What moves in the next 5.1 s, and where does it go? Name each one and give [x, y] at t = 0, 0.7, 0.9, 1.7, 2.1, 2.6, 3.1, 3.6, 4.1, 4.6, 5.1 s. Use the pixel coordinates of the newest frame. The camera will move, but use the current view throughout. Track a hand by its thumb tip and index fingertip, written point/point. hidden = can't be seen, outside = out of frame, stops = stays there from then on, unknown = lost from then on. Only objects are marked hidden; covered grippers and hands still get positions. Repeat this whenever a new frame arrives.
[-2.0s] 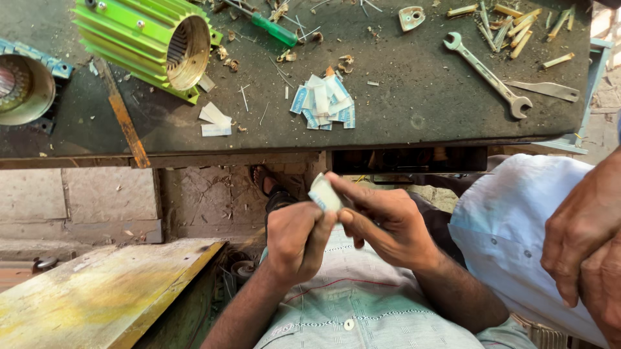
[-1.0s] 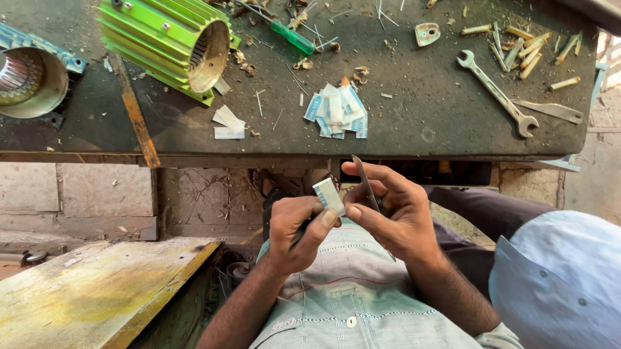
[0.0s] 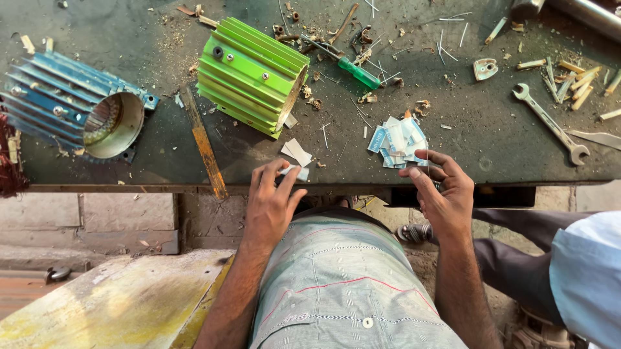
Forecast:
flat metal strip blade: [429, 173] [380, 203] [385, 209] [396, 240] [396, 243] [393, 243] [392, 246] [392, 250] [379, 247] [415, 210] [444, 230]
white and blue insulation paper piece: [295, 172] [316, 181] [335, 188] [355, 207] [367, 218] [363, 219] [362, 221] [362, 222] [367, 227] [372, 232] [379, 246]
left hand: [304, 193]/[299, 169] [317, 189]/[321, 174] [338, 197]/[342, 193] [368, 239]/[368, 233] [369, 240]/[373, 233] [366, 242]/[370, 235] [364, 242]/[368, 237] [365, 242]/[367, 236] [367, 251]/[373, 243] [366, 243]/[364, 228] [381, 261]/[381, 245]
right hand: [414, 171]/[418, 153] [380, 200]/[375, 177] [385, 210]/[379, 183] [393, 255]/[384, 212] [394, 260]/[382, 215] [390, 262]/[381, 217] [394, 261]/[374, 219] [398, 287]/[367, 212] [392, 272]/[368, 219] [394, 234]/[376, 224] [394, 250]/[392, 242]

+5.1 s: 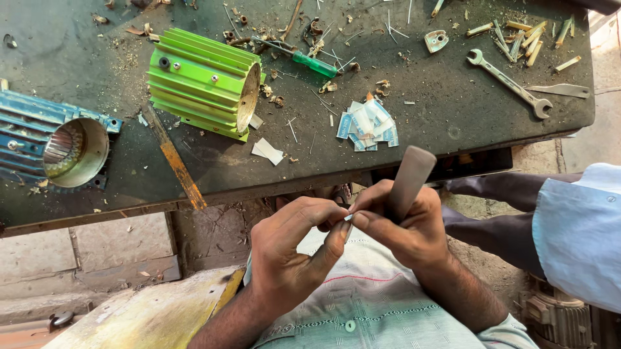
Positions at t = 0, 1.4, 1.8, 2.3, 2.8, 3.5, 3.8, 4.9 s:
flat metal strip blade: [406, 189] [377, 209] [367, 218] [439, 262] [427, 219] [404, 204] [409, 201] hidden
white and blue insulation paper piece: [348, 218] [363, 228] [351, 222] [339, 216] [347, 200] [358, 189] [362, 188] [352, 242]
left hand: [344, 229]/[341, 212] [351, 229]/[350, 224] [359, 229]/[352, 226] [336, 192]/[342, 197] [346, 188]/[352, 186] [367, 215]/[357, 213] [368, 208]/[362, 207] [370, 269]/[358, 269]
right hand: [361, 219]/[358, 211] [375, 220]/[371, 211] [379, 234]/[367, 228] [448, 267]/[419, 264] [398, 216]/[390, 200] [373, 208]/[373, 206] [378, 208]/[377, 204] [373, 259]/[340, 225]

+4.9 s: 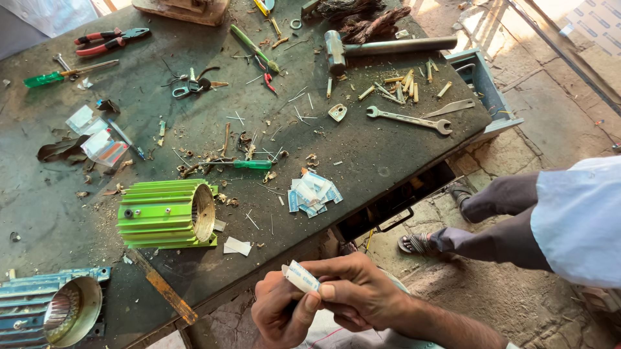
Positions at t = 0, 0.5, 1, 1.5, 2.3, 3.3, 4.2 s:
flat metal strip blade: hidden [333, 275] [330, 261] [329, 260] [327, 257] [339, 253] [362, 222]
white and blue insulation paper piece: [302, 277] [311, 279] [310, 271] [305, 265] [304, 271] [263, 257] [259, 239]
left hand: [317, 292]/[315, 298] [316, 295]/[313, 299] [311, 276]/[312, 266] [311, 262]/[302, 246] [296, 257]/[295, 247] [255, 243]/[267, 239] [249, 231]/[260, 225]
right hand: [322, 284]/[294, 269] [331, 277]/[314, 247] [323, 275]/[318, 243] [320, 271]/[315, 243] [323, 265]/[314, 240] [336, 240]/[320, 220] [364, 200]/[349, 198]

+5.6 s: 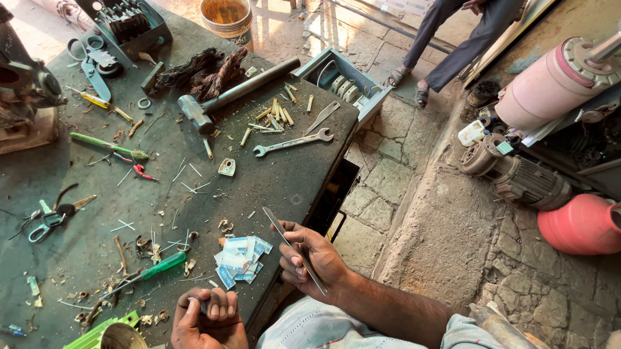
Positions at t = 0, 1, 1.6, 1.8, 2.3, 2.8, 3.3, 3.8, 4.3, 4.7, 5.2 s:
flat metal strip blade: [296, 251] [306, 259] [347, 242] [335, 242] [332, 250] [333, 254] [334, 255] [336, 255] [370, 251] [362, 264] [332, 280]
white and blue insulation paper piece: [203, 305] [222, 312] [274, 280] [274, 269] [278, 275] [281, 280] [284, 281] [287, 282] [284, 284] [289, 293] [303, 291]
left hand: [191, 301]/[200, 296] [197, 298]/[208, 287] [261, 267]/[273, 259] [260, 255]/[271, 247] [264, 263]/[277, 254] [268, 266]/[282, 259] [271, 269]/[285, 261] [276, 269]/[289, 261] [270, 273]/[282, 264] [274, 281]/[290, 283] [294, 278]/[312, 278]
right hand: [289, 231]/[275, 229] [300, 239]/[290, 248] [352, 224]/[341, 231] [337, 221]/[327, 220] [333, 225]/[322, 227] [336, 230]/[323, 234] [337, 232]/[325, 234] [339, 233]/[328, 235] [373, 227]/[363, 228] [367, 245]/[356, 249] [334, 261]/[322, 266]

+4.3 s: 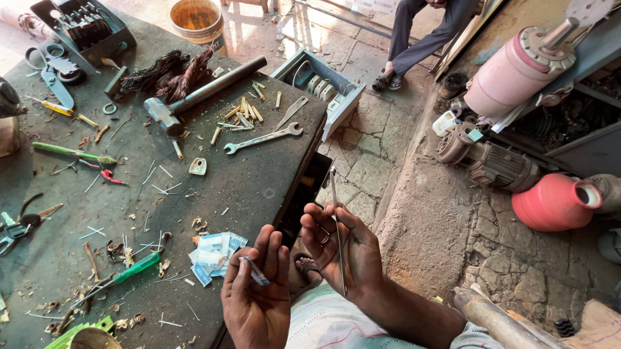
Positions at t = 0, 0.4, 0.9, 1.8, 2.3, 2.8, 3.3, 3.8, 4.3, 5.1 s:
flat metal strip blade: [339, 233] [329, 244] [302, 264] [299, 266] [295, 267] [324, 237] [308, 277] [304, 234] [279, 265] [266, 277]
white and blue insulation paper piece: [255, 271] [258, 279] [273, 277] [269, 276] [261, 279] [252, 283] [256, 283] [251, 279] [247, 276] [246, 282]
left hand: [241, 262]/[253, 252] [243, 267]/[259, 268] [265, 265]/[283, 263] [260, 266]/[277, 265] [253, 268]/[270, 265] [240, 272]/[257, 269] [246, 270]/[261, 273] [236, 253]/[243, 246] [251, 276]/[256, 269] [247, 282]/[252, 276]
right hand: [341, 210]/[331, 211] [333, 226]/[322, 230] [304, 245]/[293, 251] [300, 247]/[288, 251] [295, 247]/[283, 252] [328, 220]/[316, 222] [317, 266]/[302, 275] [306, 237]/[296, 238] [282, 269]/[269, 263] [268, 288]/[251, 256]

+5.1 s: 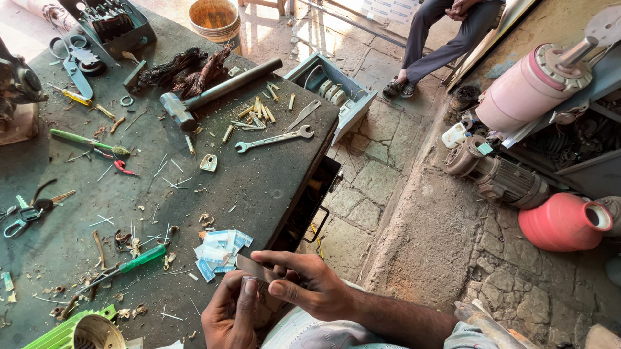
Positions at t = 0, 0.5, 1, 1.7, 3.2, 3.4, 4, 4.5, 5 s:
flat metal strip blade: [272, 277] [274, 279] [273, 276] [278, 265] [262, 285] [263, 287] [263, 287] [262, 292] [268, 237]
white and blue insulation paper piece: [250, 281] [250, 284] [243, 281] [232, 280] [236, 286] stops
left hand: [251, 282]/[256, 276] [251, 286]/[257, 280] [242, 282]/[250, 274] [236, 290]/[237, 280] [240, 297]/[239, 290] [240, 297]/[239, 291] [241, 297]/[241, 291] [252, 306]/[257, 300] [234, 297]/[230, 286]
right hand: [274, 289]/[257, 255] [276, 291]/[261, 262] [278, 279]/[258, 251] [281, 273]/[258, 251] [275, 299]/[236, 276] [280, 297]/[232, 272] [284, 308]/[233, 272] [298, 304]/[241, 283] [265, 254]/[255, 263]

